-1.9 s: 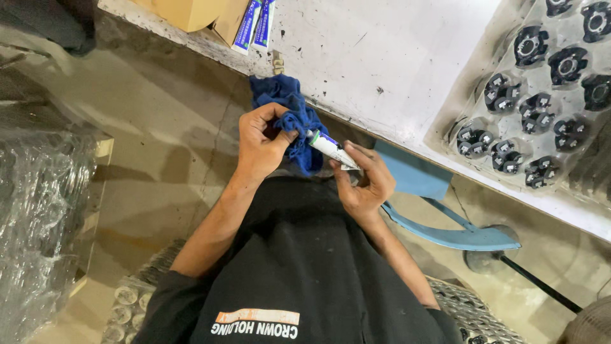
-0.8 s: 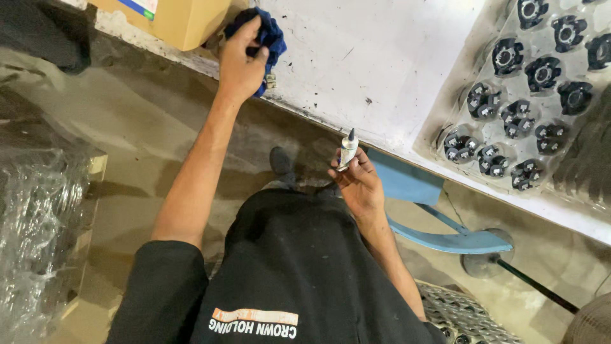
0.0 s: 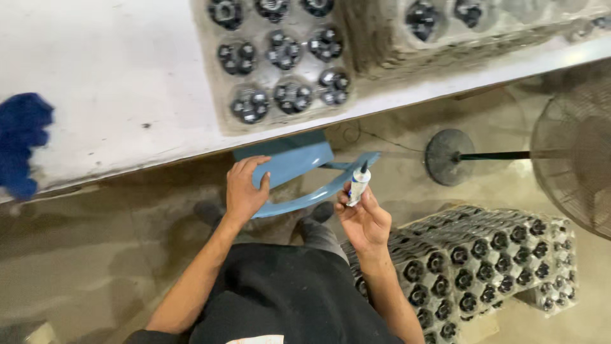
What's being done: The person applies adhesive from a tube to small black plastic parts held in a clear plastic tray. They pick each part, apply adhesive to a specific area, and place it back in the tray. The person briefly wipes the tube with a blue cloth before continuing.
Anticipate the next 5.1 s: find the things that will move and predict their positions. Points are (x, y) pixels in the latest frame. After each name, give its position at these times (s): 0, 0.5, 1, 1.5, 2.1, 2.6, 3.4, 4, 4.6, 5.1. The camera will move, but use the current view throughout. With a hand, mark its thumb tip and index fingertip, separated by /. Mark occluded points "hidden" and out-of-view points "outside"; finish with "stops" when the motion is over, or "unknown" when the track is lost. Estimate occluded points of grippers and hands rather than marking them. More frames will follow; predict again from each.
white adhesive tube: (359, 185) (495, 186) (547, 82) (562, 5) outside outside outside outside outside outside
small black plastic part: hidden hidden (476, 14) outside outside outside outside outside outside outside
left hand: (268, 174)/(268, 159) (442, 94)/(449, 84) (477, 24)/(475, 11) (502, 11)/outside outside outside outside outside outside outside
right hand: (368, 195)/(357, 181) (508, 193)/(494, 181) (562, 88)/(545, 79) (578, 15)/(572, 0) outside outside outside (590, 10)/outside outside outside

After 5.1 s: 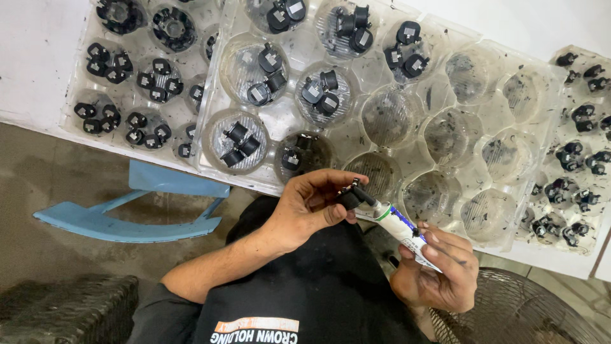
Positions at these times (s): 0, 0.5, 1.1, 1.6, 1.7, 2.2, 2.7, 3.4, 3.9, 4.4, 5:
white adhesive tube: (402, 229) (403, 228) (418, 229) (423, 224) (421, 222) (432, 214) (415, 213) (396, 246) (383, 241) (383, 245) (384, 246)
small black plastic part: (349, 197) (350, 196) (339, 191) (315, 170) (317, 172) stops
small black plastic part: (291, 160) (291, 160) (291, 160) hidden hidden hidden (289, 166) (320, 194) (325, 193) stops
left hand: (343, 213)/(359, 181) (342, 207)/(357, 181) (332, 202)/(342, 170) (306, 183)/(318, 160) (310, 184)/(321, 160) (300, 179)/(296, 156) (298, 176)/(288, 144) (324, 208)/(320, 175) (320, 206)/(328, 174) (322, 207)/(330, 175) (324, 209)/(332, 175)
right hand: (405, 238)/(430, 248) (407, 236)/(430, 242) (421, 238)/(452, 246) (430, 240)/(459, 239) (430, 241)/(457, 239) (441, 236)/(468, 232) (435, 226)/(443, 212) (406, 259)/(434, 258) (385, 243)/(410, 255) (385, 242)/(407, 260) (383, 247)/(408, 263)

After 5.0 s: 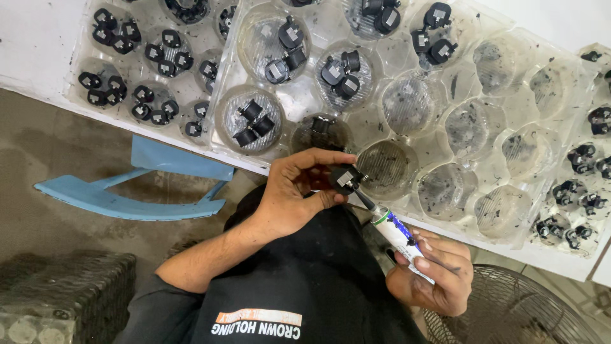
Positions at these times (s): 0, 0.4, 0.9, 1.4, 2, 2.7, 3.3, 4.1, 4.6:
white adhesive tube: (398, 236) (418, 244) (402, 236) (405, 237) (433, 221) (453, 201) (444, 207) (390, 233) (384, 237)
small black plastic part: (346, 179) (355, 193) (355, 196) (351, 196) (306, 147) hidden hidden hidden hidden
small black plastic part: (320, 124) (320, 124) (320, 124) (320, 124) (320, 124) (323, 125) (337, 145) (336, 181) (329, 182)
left hand: (339, 194)/(350, 160) (347, 207)/(361, 176) (347, 206)/(361, 181) (333, 201)/(357, 181) (305, 161)/(308, 133) (336, 133)/(317, 115) (345, 161)/(342, 128) (332, 195)/(338, 164) (323, 199)/(332, 166)
right hand: (397, 237)/(423, 254) (425, 251)/(451, 264) (406, 240)/(429, 258) (405, 239)/(430, 255) (439, 233)/(467, 243) (461, 215)/(489, 217) (448, 221)/(475, 213) (392, 239)/(420, 250) (384, 240)/(408, 254)

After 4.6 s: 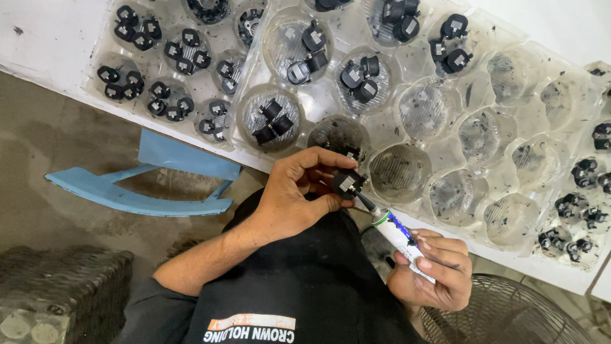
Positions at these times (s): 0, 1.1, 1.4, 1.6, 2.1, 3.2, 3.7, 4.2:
white adhesive tube: (399, 238) (405, 235) (407, 238) (407, 239) (439, 241) (458, 232) (489, 224) (478, 208)
small black plastic part: (347, 183) (360, 199) (356, 198) (355, 199) (344, 155) hidden hidden hidden
small black plastic part: (365, 91) (365, 91) (365, 91) (365, 91) (365, 91) hidden (387, 94) (388, 153)
left hand: (341, 199)/(352, 167) (355, 218)/(365, 185) (350, 216)/(363, 184) (344, 212)/(360, 185) (341, 169)/(348, 138) (377, 100)/(364, 79) (385, 110)/(387, 79) (396, 171)/(397, 142)
right hand: (399, 241)/(423, 256) (411, 246)/(437, 258) (412, 247)/(436, 259) (411, 246)/(435, 258) (443, 254)/(474, 263) (470, 251)/(498, 253) (506, 242)/(524, 238) (486, 226)/(513, 221)

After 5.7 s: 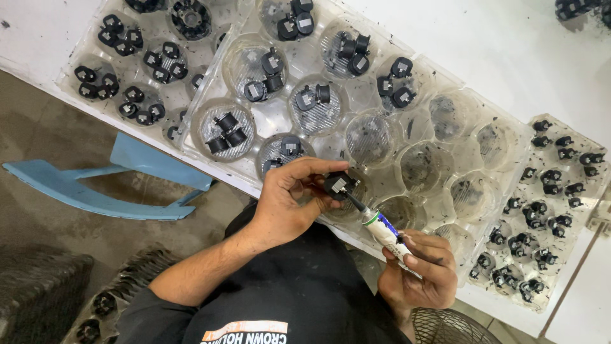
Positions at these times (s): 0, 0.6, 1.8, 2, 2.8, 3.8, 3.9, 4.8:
white adhesive tube: (387, 236) (397, 234) (385, 235) (414, 248) (386, 237) (391, 244) stops
small black plastic part: (339, 185) (343, 190) (334, 198) (331, 130) (328, 121) stops
small black plastic part: (305, 99) (305, 99) (305, 99) (305, 99) (308, 98) (337, 183) (340, 188) (348, 189)
left hand: (332, 201)/(346, 166) (344, 207)/(352, 172) (324, 202)/(340, 179) (325, 144)/(332, 116) (311, 118)/(312, 95) (335, 200)/(342, 168) (337, 203)/(347, 172) (341, 208)/(355, 169)
right hand: (390, 240)/(413, 255) (403, 241)/(429, 257) (396, 243)/(420, 261) (414, 253)/(443, 272) (386, 248)/(415, 256) (396, 258)/(425, 264) (394, 257)/(421, 265) (395, 251)/(417, 265)

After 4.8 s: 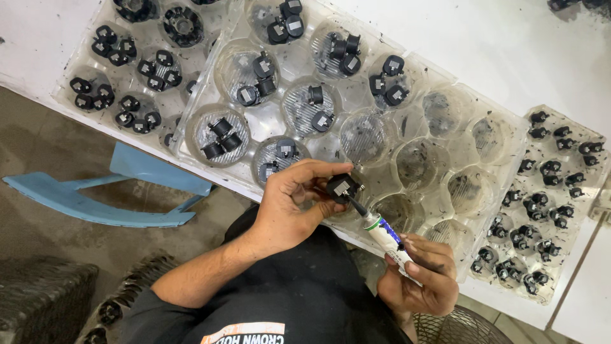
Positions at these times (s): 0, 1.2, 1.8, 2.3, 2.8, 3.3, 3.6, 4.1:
white adhesive tube: (388, 240) (394, 242) (390, 247) (396, 245) (396, 240) (398, 238) (389, 237) (426, 230)
small black plastic part: (343, 187) (348, 206) (341, 210) (302, 107) (291, 105) (293, 107) (294, 109) (296, 113)
small black plastic part: (315, 95) (315, 95) (315, 95) (315, 95) (315, 95) (321, 89) (325, 86) (335, 155)
left hand: (337, 207)/(349, 168) (342, 217)/(356, 193) (330, 214)/(346, 193) (304, 122)/(297, 95) (295, 121)/(277, 104) (325, 103)/(303, 78) (323, 91)/(324, 76) (332, 174)/(323, 145)
right hand: (393, 247)/(416, 260) (398, 252)/(422, 263) (396, 257)/(420, 267) (400, 256)/(425, 267) (400, 254)/(425, 261) (399, 251)/(424, 258) (393, 249)/(416, 256) (426, 250)/(450, 250)

